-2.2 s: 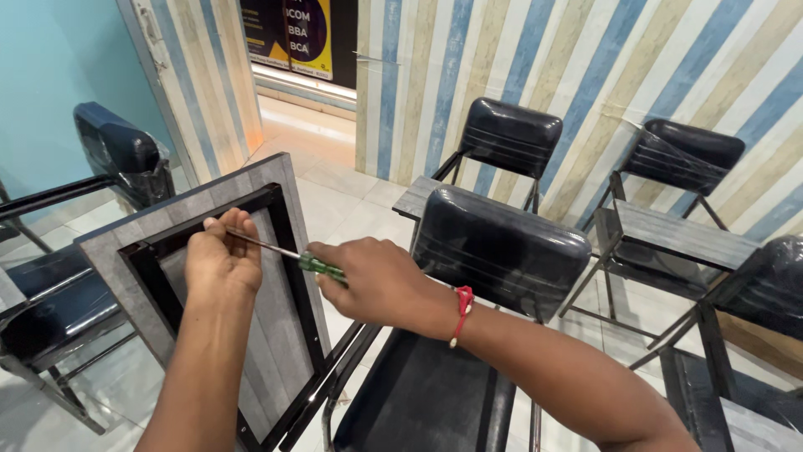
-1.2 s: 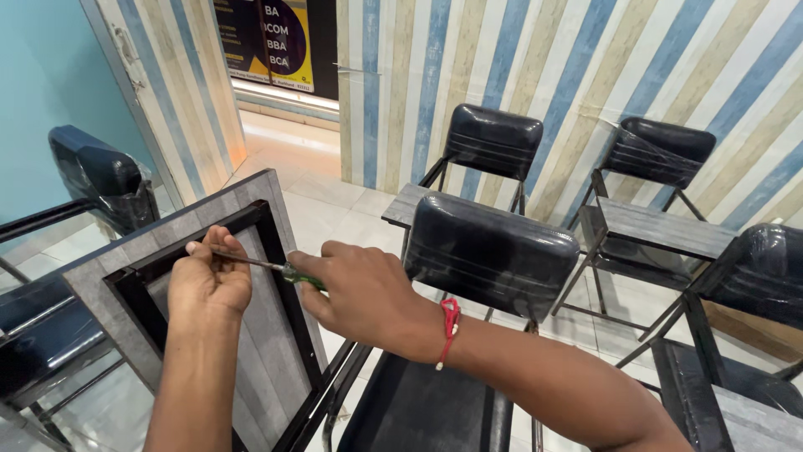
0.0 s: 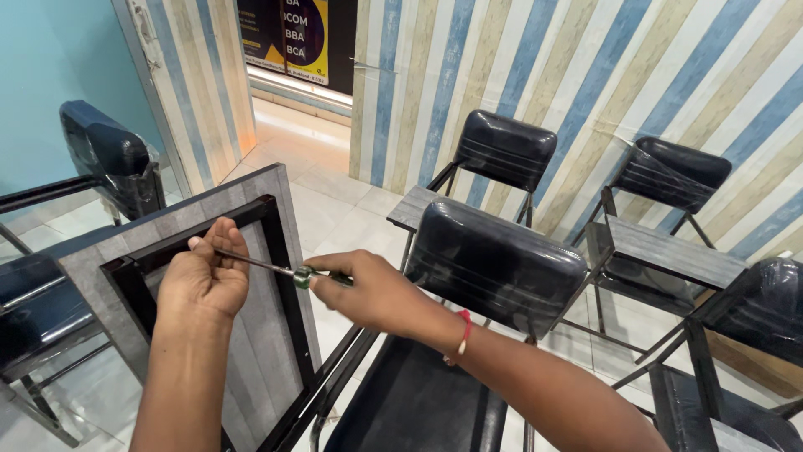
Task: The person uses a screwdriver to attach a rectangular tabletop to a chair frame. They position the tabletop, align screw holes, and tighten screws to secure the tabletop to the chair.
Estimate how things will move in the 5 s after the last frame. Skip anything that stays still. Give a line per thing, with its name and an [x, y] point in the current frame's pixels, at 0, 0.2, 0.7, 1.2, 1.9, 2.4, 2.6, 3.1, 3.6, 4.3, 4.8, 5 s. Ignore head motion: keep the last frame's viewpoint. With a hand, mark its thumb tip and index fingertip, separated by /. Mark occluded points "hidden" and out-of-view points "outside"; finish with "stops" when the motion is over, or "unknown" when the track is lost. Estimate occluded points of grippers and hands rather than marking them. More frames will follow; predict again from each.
green-handled screwdriver: [296, 274] [285, 274] [292, 286] [286, 289] [287, 289] [277, 290] [288, 292] [266, 282] [283, 290] [280, 293] [288, 292] [287, 289]
left hand: [206, 235]/[224, 223] [210, 237]/[227, 225] [207, 243]/[223, 230] [203, 248]/[216, 232] [205, 242]/[218, 227] [206, 246]/[218, 229] [203, 243]/[215, 225] [188, 246]/[205, 224] [198, 238]/[213, 224] [194, 243]/[204, 228] [193, 248]/[202, 232] [194, 250]/[203, 232]
right hand: [315, 282]/[302, 270] [322, 303]/[299, 272] [312, 300]/[296, 276] [303, 290]/[280, 296] [308, 281]/[293, 282] [298, 306]/[292, 267] [305, 294]/[288, 284] [297, 319]/[258, 280] [305, 299]/[293, 287] [303, 313]/[286, 284] [308, 295]/[289, 299] [311, 312]/[296, 281]

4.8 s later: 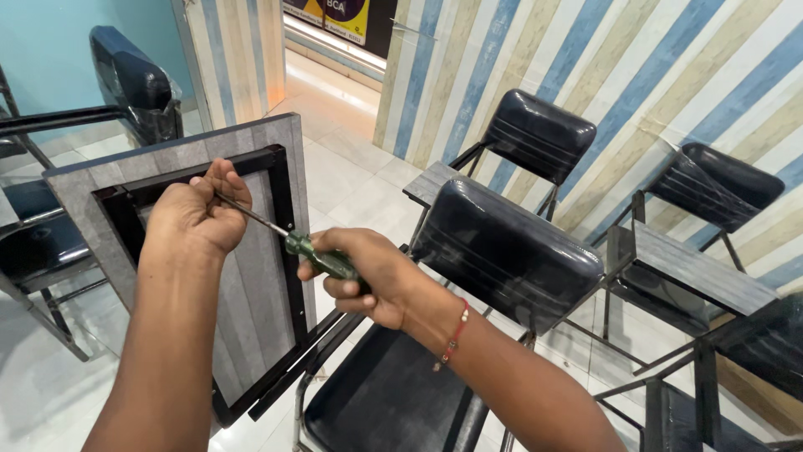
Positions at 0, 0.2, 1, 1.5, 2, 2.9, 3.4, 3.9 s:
green-handled screwdriver: [294, 240] [293, 236] [282, 230] [287, 235] [285, 243] [255, 230] [286, 241] [288, 240]
left hand: [206, 183]/[217, 169] [208, 186]/[218, 169] [213, 182]/[221, 165] [203, 184]/[218, 167] [197, 185]/[212, 164] [193, 168]/[213, 163] [189, 178]/[211, 168] [193, 176]/[219, 167]
right hand: [313, 245]/[294, 247] [314, 262]/[304, 230] [307, 263]/[292, 228] [305, 255]/[297, 232] [300, 263]/[281, 247] [285, 285]/[266, 234] [310, 269]/[281, 236] [302, 266]/[276, 230]

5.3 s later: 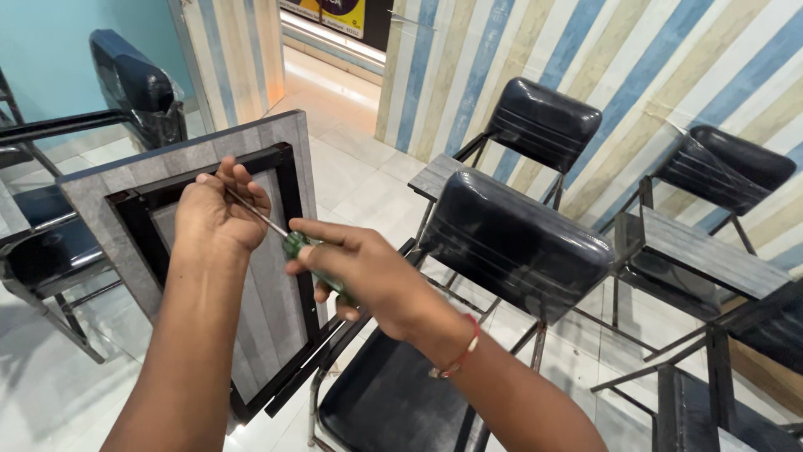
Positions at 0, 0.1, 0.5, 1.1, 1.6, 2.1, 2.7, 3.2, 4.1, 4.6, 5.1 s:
green-handled screwdriver: [291, 240] [297, 235] [286, 227] [300, 251] [290, 293] [305, 341] [275, 363] [267, 368] [264, 371] [255, 369] [254, 368]
left hand: [209, 174]/[227, 161] [210, 171]/[223, 160] [204, 164]/[228, 160] [223, 170]/[236, 164] [205, 194]/[232, 190] [209, 261]/[235, 252] [187, 295]/[203, 283] [190, 286]/[203, 280] [183, 287]/[200, 283] [184, 287]/[196, 287] [181, 289]/[194, 288]
right hand: [313, 248]/[298, 215] [329, 239]/[302, 227] [329, 278]/[294, 235] [308, 280]/[302, 246] [294, 310]/[288, 287] [311, 361]/[298, 358] [306, 371]/[275, 369] [294, 375]/[253, 383] [287, 382]/[245, 388] [284, 380]/[241, 386] [280, 377]/[238, 387]

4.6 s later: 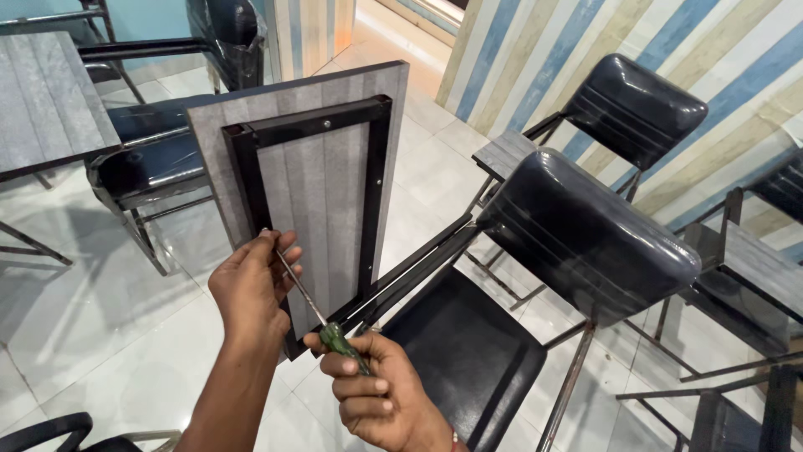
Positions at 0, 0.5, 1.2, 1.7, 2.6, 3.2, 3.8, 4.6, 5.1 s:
green-handled screwdriver: [326, 328] [328, 328] [327, 328] [326, 327] [335, 318] [341, 312] [346, 315] [346, 301] [345, 290]
right hand: [352, 344]/[312, 342] [351, 341]/[311, 343] [353, 342]/[309, 342] [352, 339]/[310, 341] [360, 325]/[327, 330] [358, 329]/[346, 317] [366, 330]/[357, 315] [373, 307]/[337, 305] [369, 295]/[338, 287]

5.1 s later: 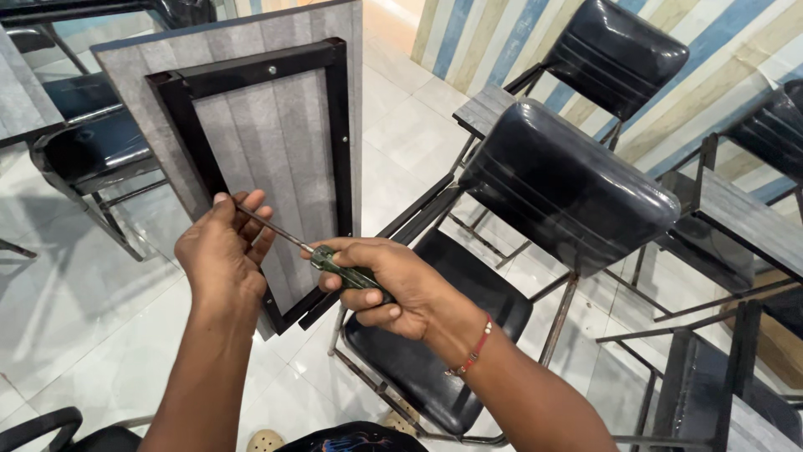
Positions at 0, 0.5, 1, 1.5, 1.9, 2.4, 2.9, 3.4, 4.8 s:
left hand: [222, 195]/[243, 199] [213, 203]/[236, 208] [196, 189]/[195, 178] [206, 185]/[198, 180] [208, 183]/[197, 176] [210, 182]/[194, 173] [208, 184]/[189, 174] [188, 198]/[171, 176] [241, 208]/[243, 210]
right hand: [344, 259]/[310, 253] [346, 264]/[315, 256] [353, 260]/[316, 261] [342, 268]/[311, 262] [340, 268]/[313, 259] [332, 273]/[311, 264] [328, 276]/[310, 258] [331, 260]/[303, 260] [317, 278]/[322, 260]

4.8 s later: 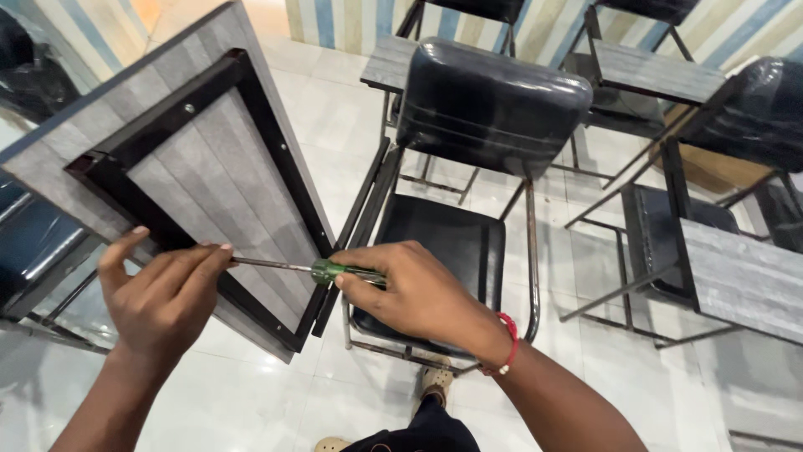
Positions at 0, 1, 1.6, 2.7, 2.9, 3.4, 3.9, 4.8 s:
green-handled screwdriver: [317, 270] [338, 276] [322, 274] [310, 274] [311, 280] [309, 280] [315, 281] [316, 288]
left hand: [223, 256]/[226, 258] [231, 256]/[222, 271] [214, 267]/[222, 270] [205, 258]/[216, 264] [208, 260]/[215, 263] [201, 264]/[216, 266] [203, 270]/[222, 267] [212, 268]/[223, 270]
right hand: [338, 282]/[330, 265] [367, 275]/[350, 271] [355, 267]/[340, 260] [329, 297]/[328, 266] [328, 272]/[324, 290] [325, 294]/[313, 264] [328, 292]/[318, 264] [341, 294]/[313, 283]

